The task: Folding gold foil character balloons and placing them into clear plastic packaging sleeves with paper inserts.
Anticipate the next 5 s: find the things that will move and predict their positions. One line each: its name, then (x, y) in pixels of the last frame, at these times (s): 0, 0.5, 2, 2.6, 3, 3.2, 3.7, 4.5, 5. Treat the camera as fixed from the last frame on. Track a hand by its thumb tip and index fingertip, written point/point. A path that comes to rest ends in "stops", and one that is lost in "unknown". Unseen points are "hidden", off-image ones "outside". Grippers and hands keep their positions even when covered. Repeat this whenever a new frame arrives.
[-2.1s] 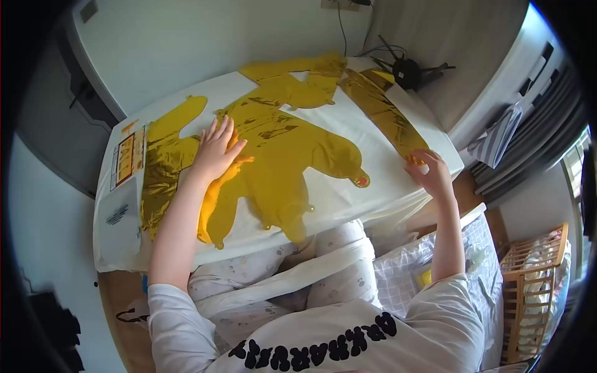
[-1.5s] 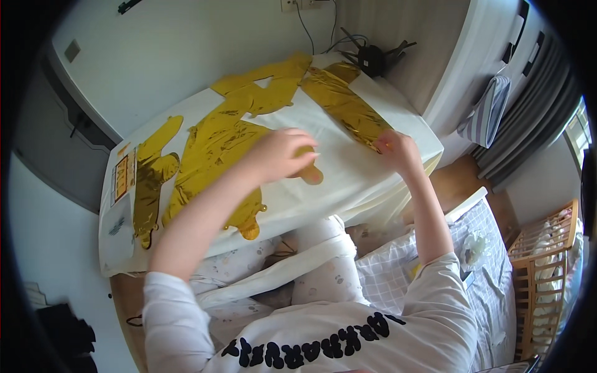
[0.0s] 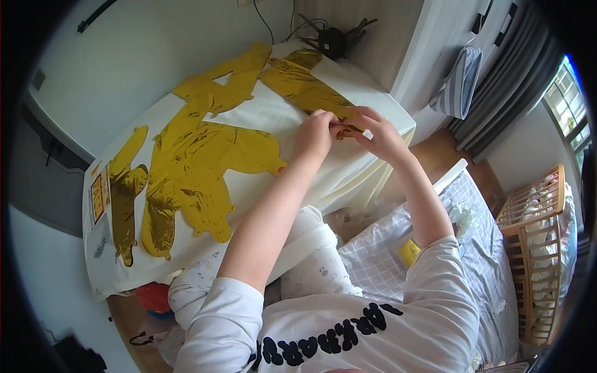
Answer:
gold foil letter L balloon: (308, 91) (303, 89) (342, 117) (329, 237) (323, 230) (311, 219) (209, 150) (208, 160) (206, 161)
left hand: (338, 127)/(335, 124) (337, 127)/(333, 106) (326, 96)/(383, 105) (282, 194)/(343, 194) (269, 215)/(317, 214) (282, 268)/(301, 247) (172, 157)/(171, 167) (171, 163)/(167, 154) (174, 162)/(171, 157)
right hand: (354, 134)/(346, 121) (355, 123)/(348, 115) (387, 223)/(366, 212) (378, 241)/(362, 248) (370, 208)/(365, 194) (360, 202)/(362, 175) (213, 84)/(214, 88) (204, 102)/(207, 100) (204, 97)/(212, 95)

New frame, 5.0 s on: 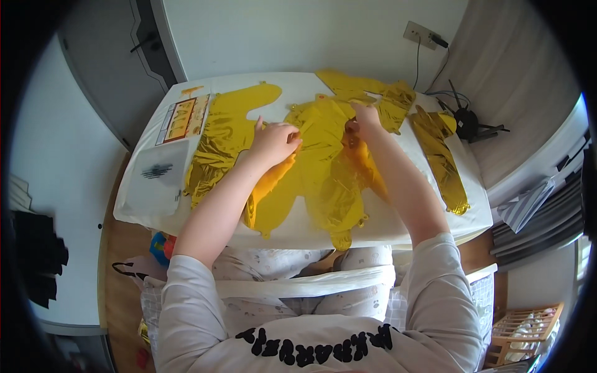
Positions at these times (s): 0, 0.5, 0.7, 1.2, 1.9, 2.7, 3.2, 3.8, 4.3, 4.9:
gold foil letter A balloon: (287, 185) (287, 185) (287, 185) (287, 185) (287, 185) (298, 180) (302, 171) (297, 169) (292, 167) hidden
gold foil letter L balloon: (326, 159) (329, 160) (328, 164) (329, 162) (331, 163) (333, 158) (333, 160) (336, 166) (335, 160) (335, 169)
left hand: (300, 140)/(296, 133) (301, 142)/(293, 139) (302, 140)/(294, 138) (300, 140)/(296, 133) (300, 139)/(297, 134) (314, 149)/(313, 127) (313, 151)/(311, 130) unknown
right hand: (354, 101)/(358, 103) (358, 207)/(352, 184) (350, 245)/(342, 223) (350, 250)/(340, 223) (352, 238)/(339, 225) (352, 237)/(340, 224) (363, 143)/(365, 125) (350, 111)/(366, 92) (343, 95)/(359, 69) (331, 111)/(330, 97)

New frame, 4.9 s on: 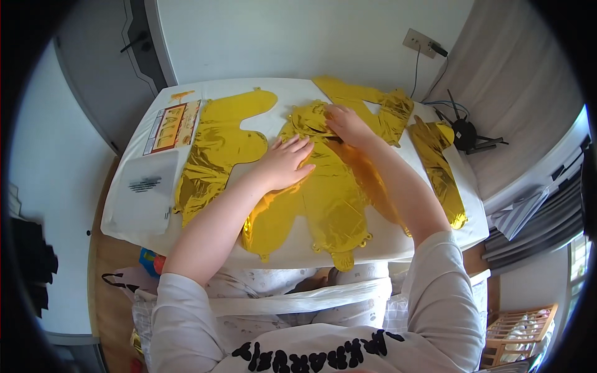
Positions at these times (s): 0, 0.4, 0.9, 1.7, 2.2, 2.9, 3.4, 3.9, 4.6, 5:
gold foil letter A balloon: hidden hidden hidden hidden (296, 196) (310, 190) (318, 180) stops
right hand: (327, 121)/(327, 106) (331, 109)/(327, 99) (322, 113)/(316, 101) (316, 118)/(314, 103) (352, 107)/(351, 102) (389, 192)/(392, 186) (372, 158)/(374, 152) (341, 164)/(340, 147) (326, 154)/(336, 132) (322, 157)/(333, 135)

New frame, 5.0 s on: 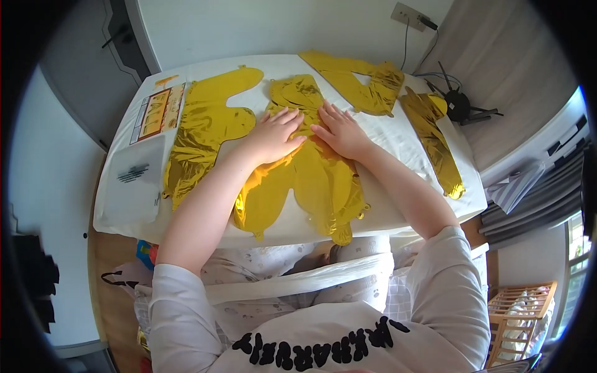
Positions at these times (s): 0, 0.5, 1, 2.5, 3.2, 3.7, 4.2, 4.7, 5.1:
gold foil letter A balloon: (306, 154) (300, 162) (293, 123) (286, 136) (289, 145) (292, 152) (323, 169) (299, 153) (308, 155)
left hand: (304, 139)/(299, 115) (301, 134)/(297, 109) (338, 170)/(349, 162) (343, 177)/(354, 155) (289, 202)/(300, 167) (251, 189)/(241, 152) (317, 153)/(309, 117) (262, 132)/(261, 123) (288, 162)/(290, 135)

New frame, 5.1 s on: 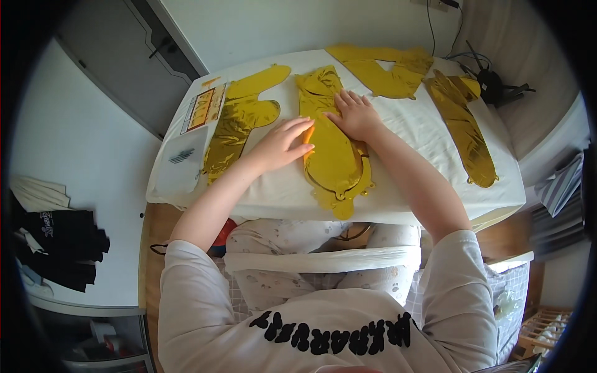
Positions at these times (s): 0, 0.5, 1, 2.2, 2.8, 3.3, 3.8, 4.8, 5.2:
gold foil letter A balloon: (330, 140) (333, 140) (336, 142) (340, 144) (337, 130) (340, 128) (341, 127) (339, 134) (338, 135)
left hand: (308, 145)/(310, 122) (312, 135)/(313, 119) (318, 135)/(312, 124) (325, 138)/(326, 118) (331, 134)/(330, 113) (328, 125)/(329, 107) (331, 140)/(332, 108) (328, 148)/(332, 113) (327, 149)/(331, 112)
right hand: (323, 114)/(338, 92) (325, 112)/(338, 92) (327, 113)/(339, 93) (328, 107)/(342, 88) (319, 170)/(324, 153) (331, 163)/(329, 144) (331, 161)/(327, 143) (323, 174)/(325, 166) (322, 186)/(321, 179)

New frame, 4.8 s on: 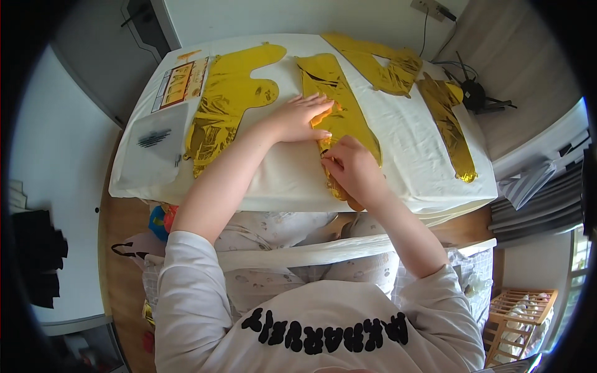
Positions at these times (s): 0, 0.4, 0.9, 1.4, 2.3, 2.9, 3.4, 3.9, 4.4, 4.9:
gold foil letter A balloon: (343, 123) (343, 124) (344, 122) (345, 124) (335, 127) (337, 131) (339, 116) (336, 115) stops
left hand: (328, 136)/(331, 101) (326, 137)/(330, 100) (327, 136)/(326, 97) (327, 136)/(324, 99) (327, 137)/(324, 101) (327, 138)/(327, 101) (320, 137)/(324, 101) (312, 105)/(318, 87) (305, 96)/(305, 70) (306, 100)/(296, 85)
right hand: (328, 163)/(330, 155) (328, 176)/(327, 168) (329, 182)/(327, 168) (329, 187)/(326, 168) (347, 126)/(348, 104) (337, 120)/(335, 105) (326, 154)/(321, 149) (327, 163)/(321, 156) stops

